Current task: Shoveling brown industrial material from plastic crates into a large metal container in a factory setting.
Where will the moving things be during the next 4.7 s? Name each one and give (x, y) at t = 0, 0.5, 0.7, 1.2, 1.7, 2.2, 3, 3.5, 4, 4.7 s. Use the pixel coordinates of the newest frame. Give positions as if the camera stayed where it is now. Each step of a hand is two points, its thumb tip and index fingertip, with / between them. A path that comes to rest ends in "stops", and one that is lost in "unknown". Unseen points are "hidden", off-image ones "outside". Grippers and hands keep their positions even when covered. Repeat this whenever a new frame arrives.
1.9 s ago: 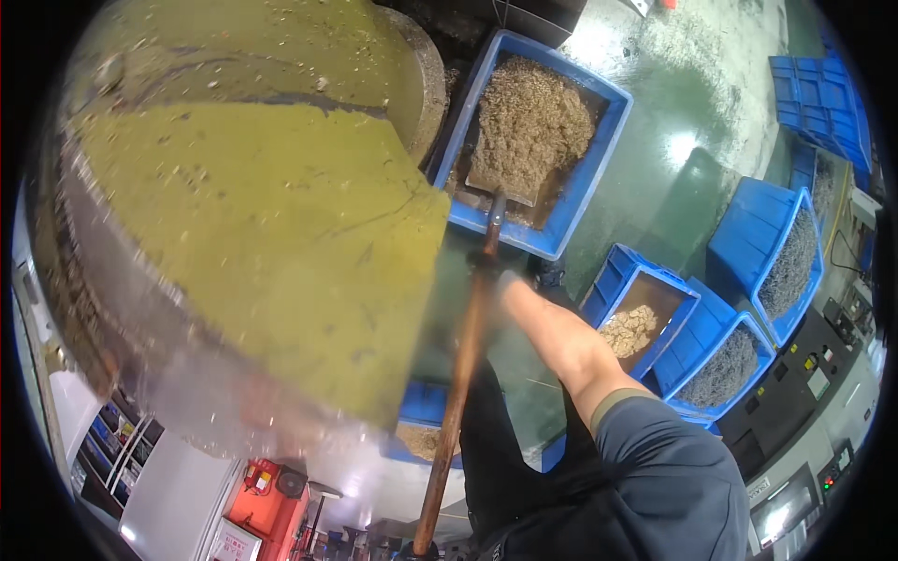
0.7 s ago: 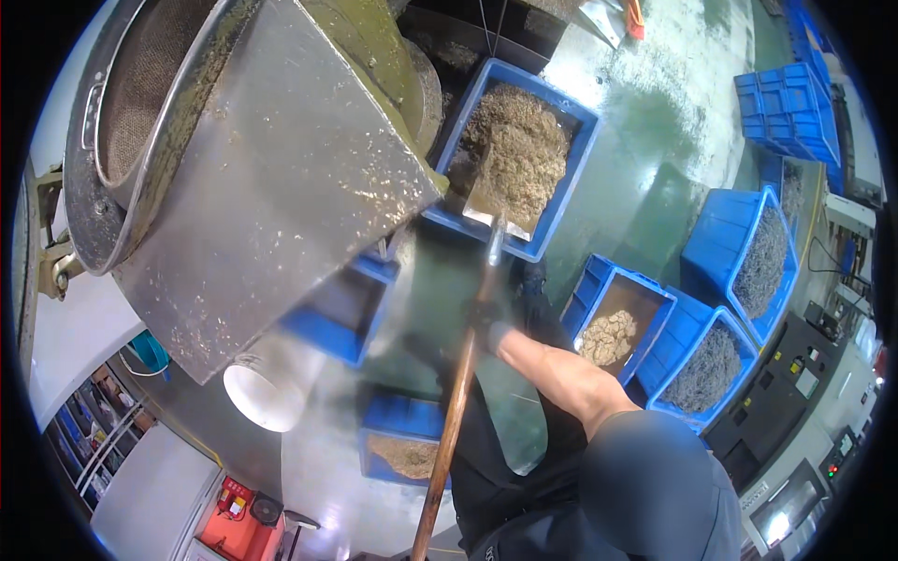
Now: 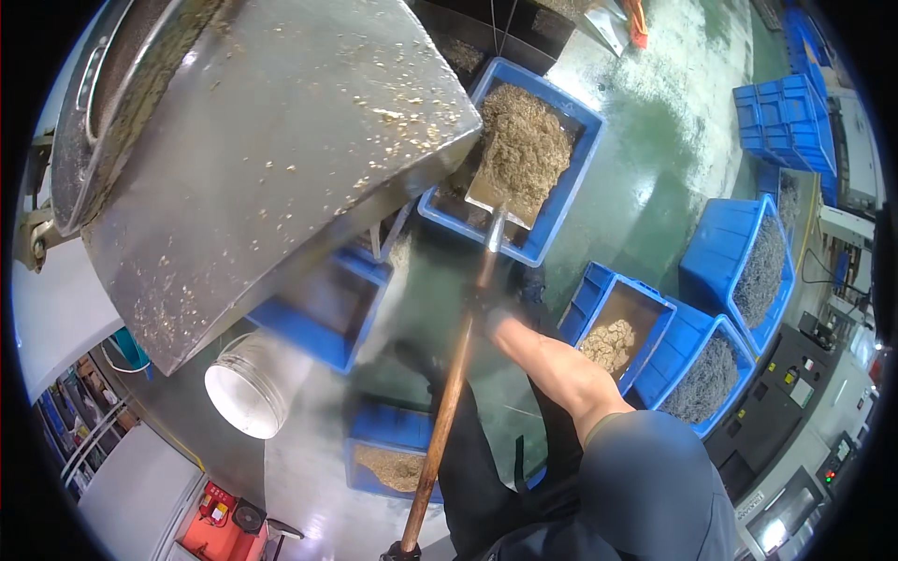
wooden-handled metal shovel: (467, 330) (454, 383) (420, 449) (364, 542) outside outside (128, 470) (137, 493) (115, 469) hidden
left hand: (410, 547)/(416, 551) outside outside outside outside outside outside outside outside outside
right hand: (465, 289)/(466, 292) (450, 318)/(455, 325) (440, 343)/(442, 351) (417, 340)/(418, 357) (401, 378)/(408, 424) (121, 267)/(113, 296) (116, 208)/(116, 222) (96, 297)/(101, 309) (92, 242)/(92, 258) unknown

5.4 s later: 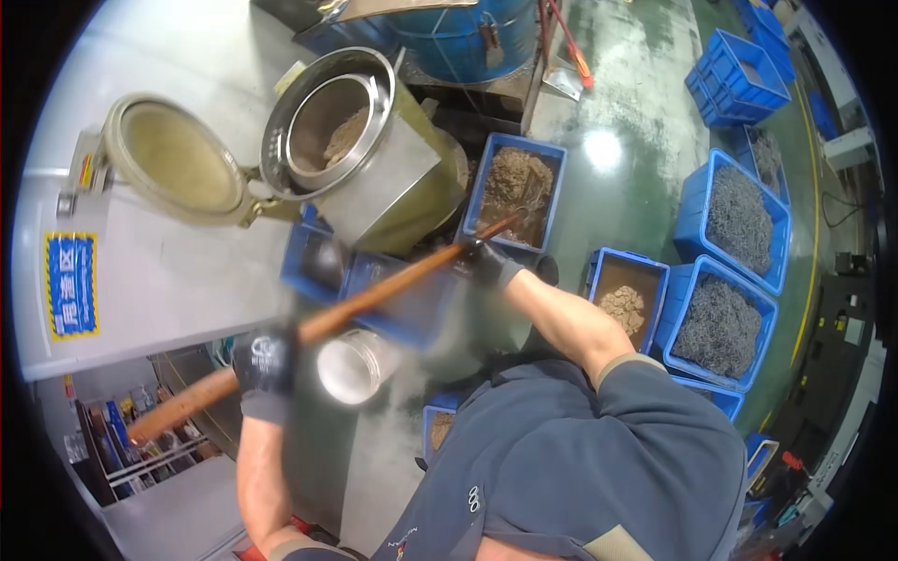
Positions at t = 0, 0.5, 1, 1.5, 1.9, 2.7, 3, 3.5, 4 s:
wooden-handled metal shovel: (421, 268) (450, 145) (455, 197) (424, 321) (439, 332) (451, 329) (468, 306) (486, 266) (499, 261)
left hand: (289, 342)/(287, 327) (439, 118)/(433, 113) (403, 132)/(429, 74) (328, 420)/(318, 408) (356, 440)/(356, 432) (414, 436)/(405, 427) (416, 431)/(404, 426) (411, 428)/(400, 436) (465, 372)/(457, 382)
right hand: (460, 243)/(455, 242) (443, 171)/(445, 157) (466, 227)/(466, 213) (447, 295)/(438, 283) (454, 313)/(446, 308) (528, 295)/(533, 286) (553, 283)/(558, 271) (534, 243)/(534, 255) (499, 232)/(497, 239)

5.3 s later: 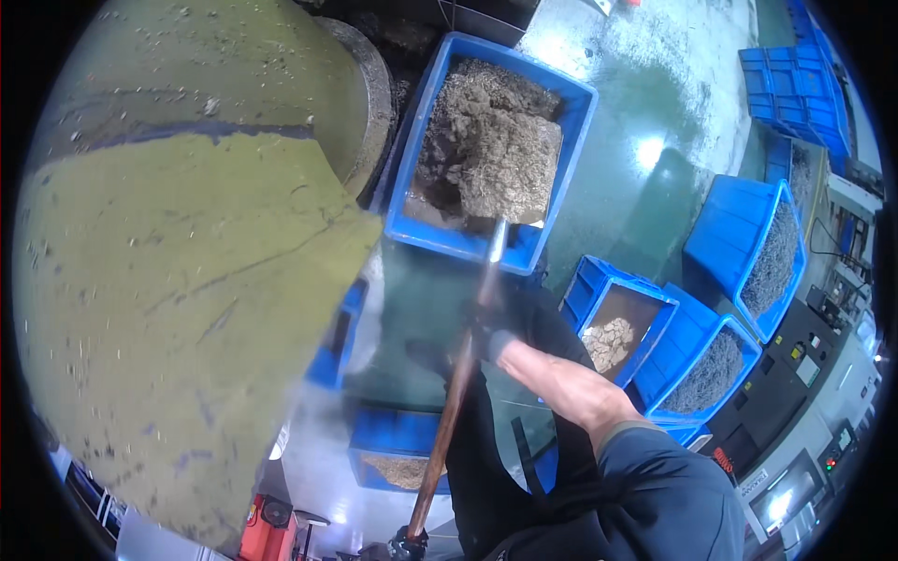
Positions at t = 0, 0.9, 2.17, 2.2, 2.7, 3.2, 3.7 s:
wooden-handled metal shovel: (473, 337) (419, 493) outside outside hidden hidden (154, 558)
left hand: (407, 521)/(418, 525) outside outside outside outside unknown
right hand: (462, 304)/(461, 307) (429, 403)/(430, 409) (377, 487)/(389, 514) (371, 491)/(385, 520) outside unknown

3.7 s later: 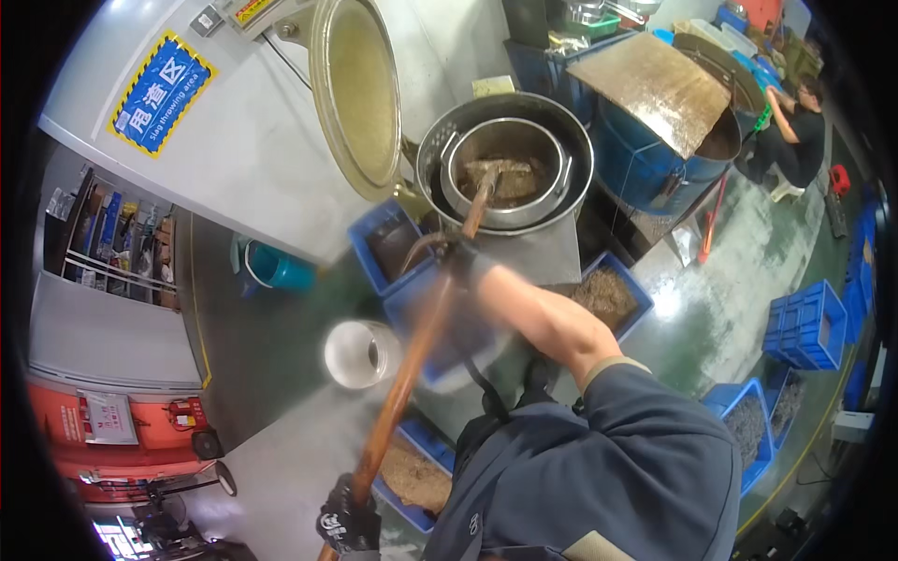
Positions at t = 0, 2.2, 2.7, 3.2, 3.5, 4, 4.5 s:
wooden-handled metal shovel: (439, 297) (528, 333) (642, 264) (666, 285) (664, 287) (655, 262) (647, 244)
left hand: (367, 495)/(362, 487) (485, 315)/(487, 311) (671, 228)/(681, 226) (649, 309)/(643, 296) (647, 305)/(643, 300) (638, 278)/(633, 278) (635, 266)/(631, 257)
right hand: (443, 233)/(447, 241) (549, 343)/(541, 340) (609, 263)/(609, 261) (682, 266)/(681, 251) (747, 232)/(738, 225) (711, 203)/(708, 202) (704, 177)/(704, 165)

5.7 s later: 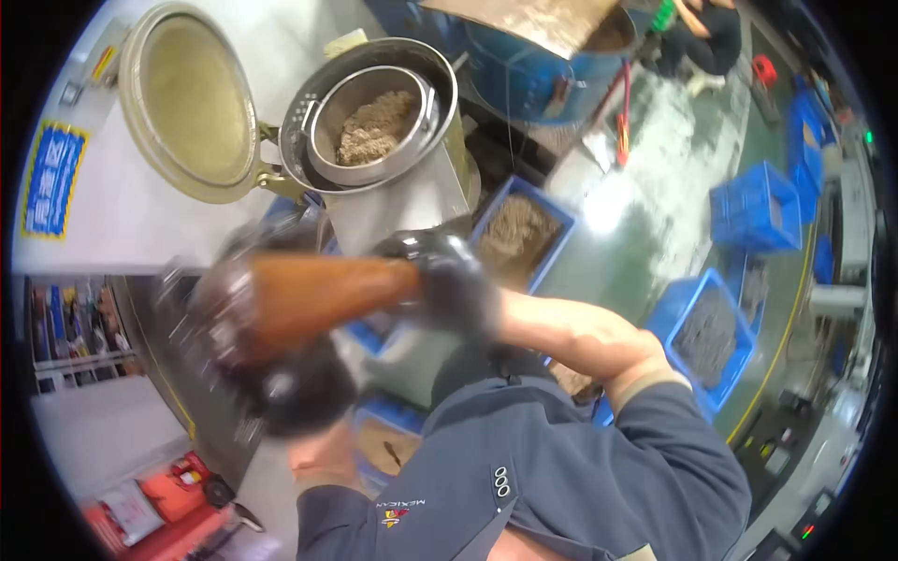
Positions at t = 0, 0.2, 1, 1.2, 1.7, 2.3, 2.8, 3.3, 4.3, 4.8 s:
wooden-handled metal shovel: (393, 280) (386, 354) (371, 401) (385, 388) (399, 371) (392, 367) (433, 333) (454, 300) (468, 326) (467, 322)
left hand: (357, 256)/(350, 209) (234, 507)/(130, 417) (302, 484)/(301, 473) (319, 472)/(319, 461) (338, 439)/(341, 430) (329, 430)/(329, 419) (355, 449)/(354, 448) (368, 434)/(382, 436) (392, 462)/(382, 468) (355, 499)/(366, 506)
right hand: (380, 303)/(378, 266) (355, 374)/(339, 344) (349, 433)/(336, 423) (361, 419)/(349, 411) (382, 377)/(375, 367) (379, 378)/(368, 368) (456, 339)/(459, 349) (458, 283)/(453, 292) (465, 310)/(466, 311) (456, 315)/(457, 318)

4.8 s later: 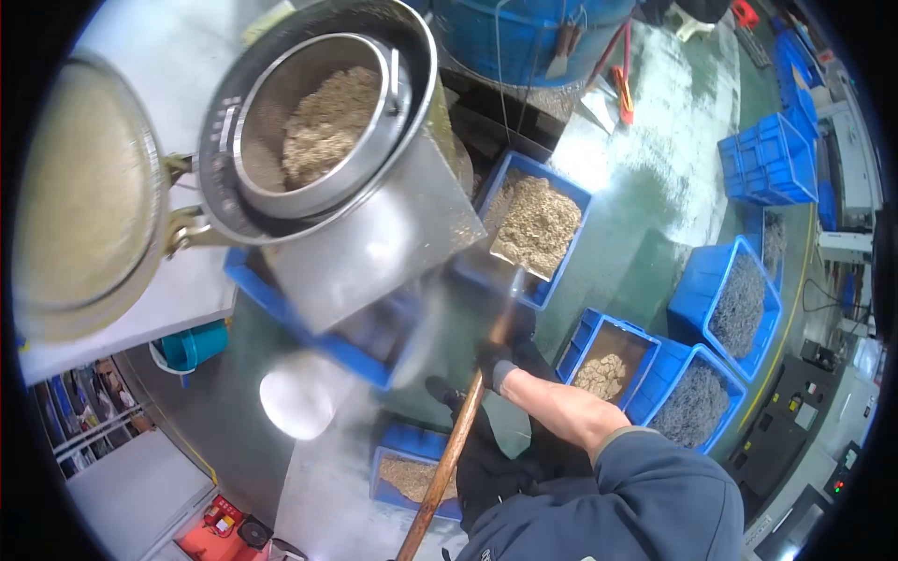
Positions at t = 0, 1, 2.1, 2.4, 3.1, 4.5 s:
wooden-handled metal shovel: (491, 351) (438, 484) (351, 457) (260, 414) (273, 463) (295, 459)
right hand: (476, 340)/(477, 344) (462, 369)/(465, 371) (341, 303)/(349, 309) (215, 329)/(227, 337) (233, 321)/(232, 339) (250, 370)/(253, 373)

